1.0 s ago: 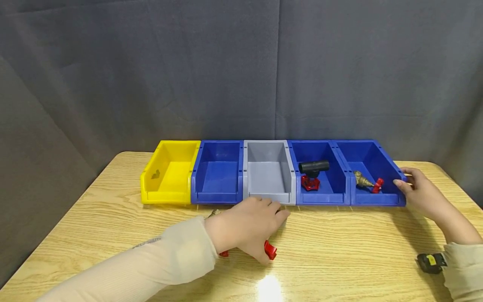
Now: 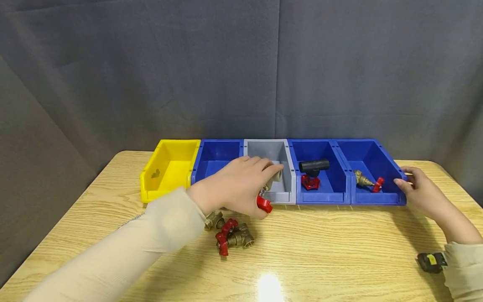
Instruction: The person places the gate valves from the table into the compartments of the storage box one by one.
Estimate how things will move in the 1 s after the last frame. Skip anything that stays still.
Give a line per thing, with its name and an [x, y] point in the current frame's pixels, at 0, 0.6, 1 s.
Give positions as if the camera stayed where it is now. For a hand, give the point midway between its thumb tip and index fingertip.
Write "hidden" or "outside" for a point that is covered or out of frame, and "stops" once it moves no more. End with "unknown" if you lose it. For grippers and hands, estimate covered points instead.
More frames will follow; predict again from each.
large metal gate valve with red handwheel: [266, 190] [267, 168] [269, 168]
left hand: [275, 187] [274, 166] [276, 162]

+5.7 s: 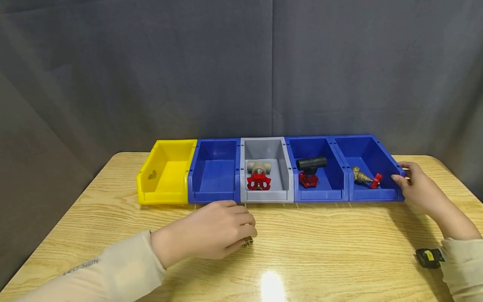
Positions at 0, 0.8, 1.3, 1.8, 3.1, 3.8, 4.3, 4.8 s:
brass gate valve with red handwheel: [245, 242] [238, 243] [236, 243] [238, 243] [233, 232] [222, 212] [217, 192] [215, 181]
left hand: [249, 232] [237, 237] [237, 238] [238, 235] [241, 230] [232, 211] [225, 192] [224, 181]

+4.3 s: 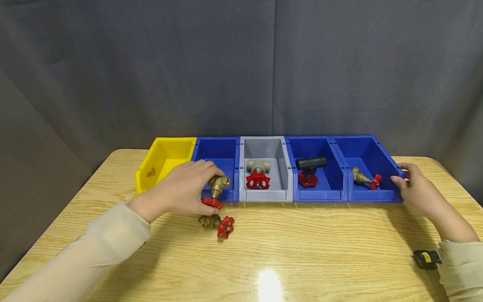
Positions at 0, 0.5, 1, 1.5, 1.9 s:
brass gate valve with red handwheel: [216, 191] [214, 180] [215, 172] [216, 169] [218, 169]
left hand: [224, 191] [223, 180] [223, 173] stops

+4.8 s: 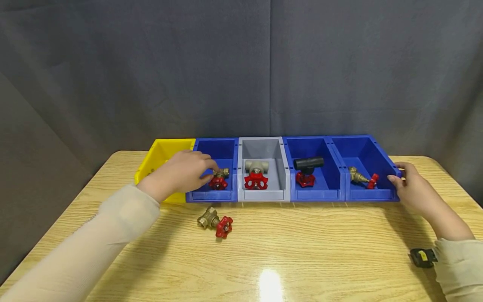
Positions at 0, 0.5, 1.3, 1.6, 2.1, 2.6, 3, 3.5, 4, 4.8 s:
brass gate valve with red handwheel: [215, 221] [215, 221] [215, 221] [215, 221] [215, 221] [216, 223] [217, 223] [216, 222] [212, 225] [197, 230]
left hand: [217, 175] [211, 182] [215, 202] [220, 209] [224, 218] [225, 221] [222, 220] [219, 220] [214, 223] [204, 227]

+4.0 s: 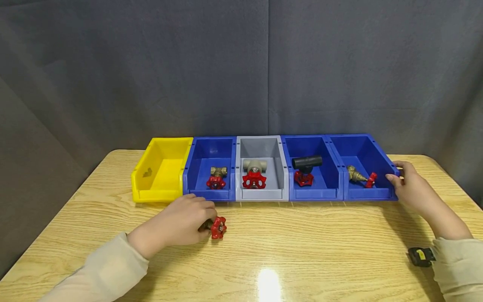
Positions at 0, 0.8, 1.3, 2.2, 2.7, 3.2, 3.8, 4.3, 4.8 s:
brass gate valve with red handwheel: [210, 225] [195, 230] [182, 226] [154, 206] [152, 193] [153, 181] [158, 172] [163, 171] [166, 171]
left hand: [212, 223] [202, 227] [191, 223] [166, 203] [163, 191] [164, 181] [167, 171] [169, 173] [173, 175]

